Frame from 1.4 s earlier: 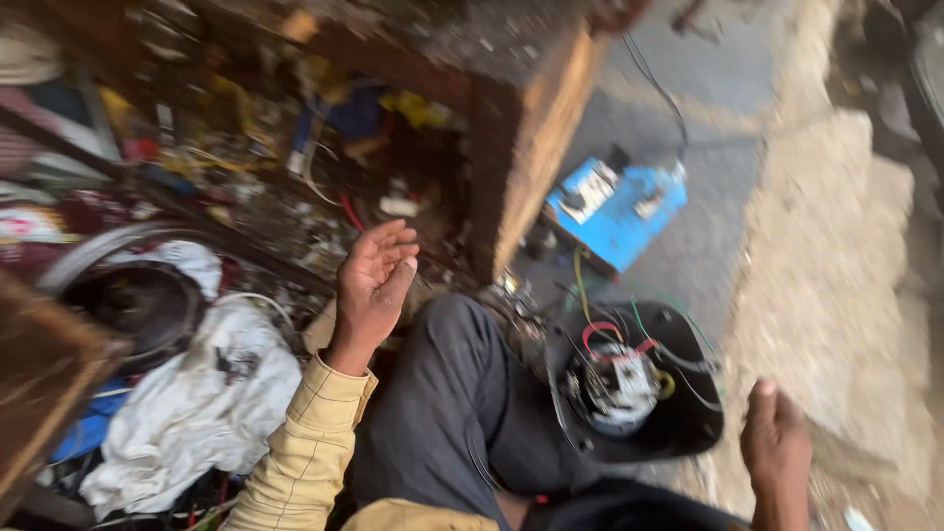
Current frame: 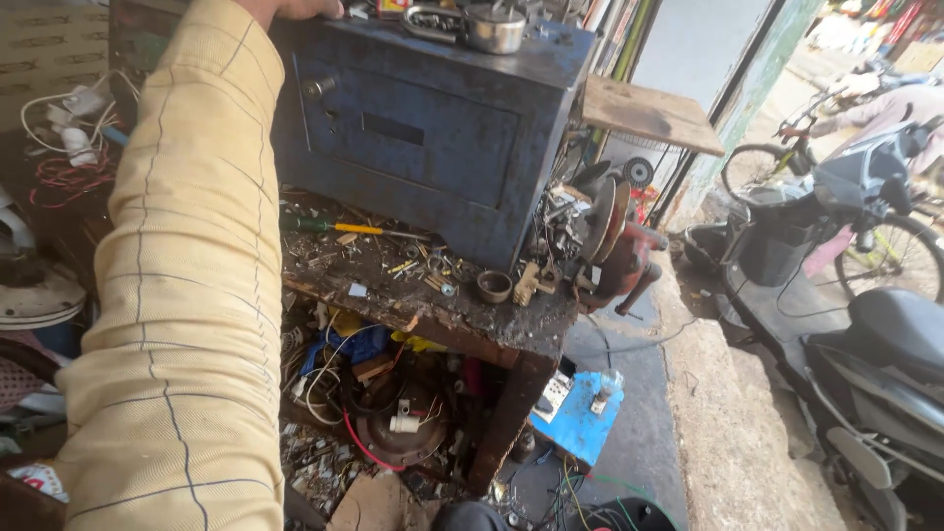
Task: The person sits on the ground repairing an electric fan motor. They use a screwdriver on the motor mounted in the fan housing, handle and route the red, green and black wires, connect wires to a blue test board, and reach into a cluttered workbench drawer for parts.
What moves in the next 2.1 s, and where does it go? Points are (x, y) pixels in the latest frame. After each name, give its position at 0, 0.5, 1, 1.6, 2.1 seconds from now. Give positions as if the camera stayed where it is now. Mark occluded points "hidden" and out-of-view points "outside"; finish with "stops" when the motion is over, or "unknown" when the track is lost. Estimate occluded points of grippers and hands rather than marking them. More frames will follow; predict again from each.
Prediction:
black smartphone: hidden hidden (164, 259) (342, 482) outside

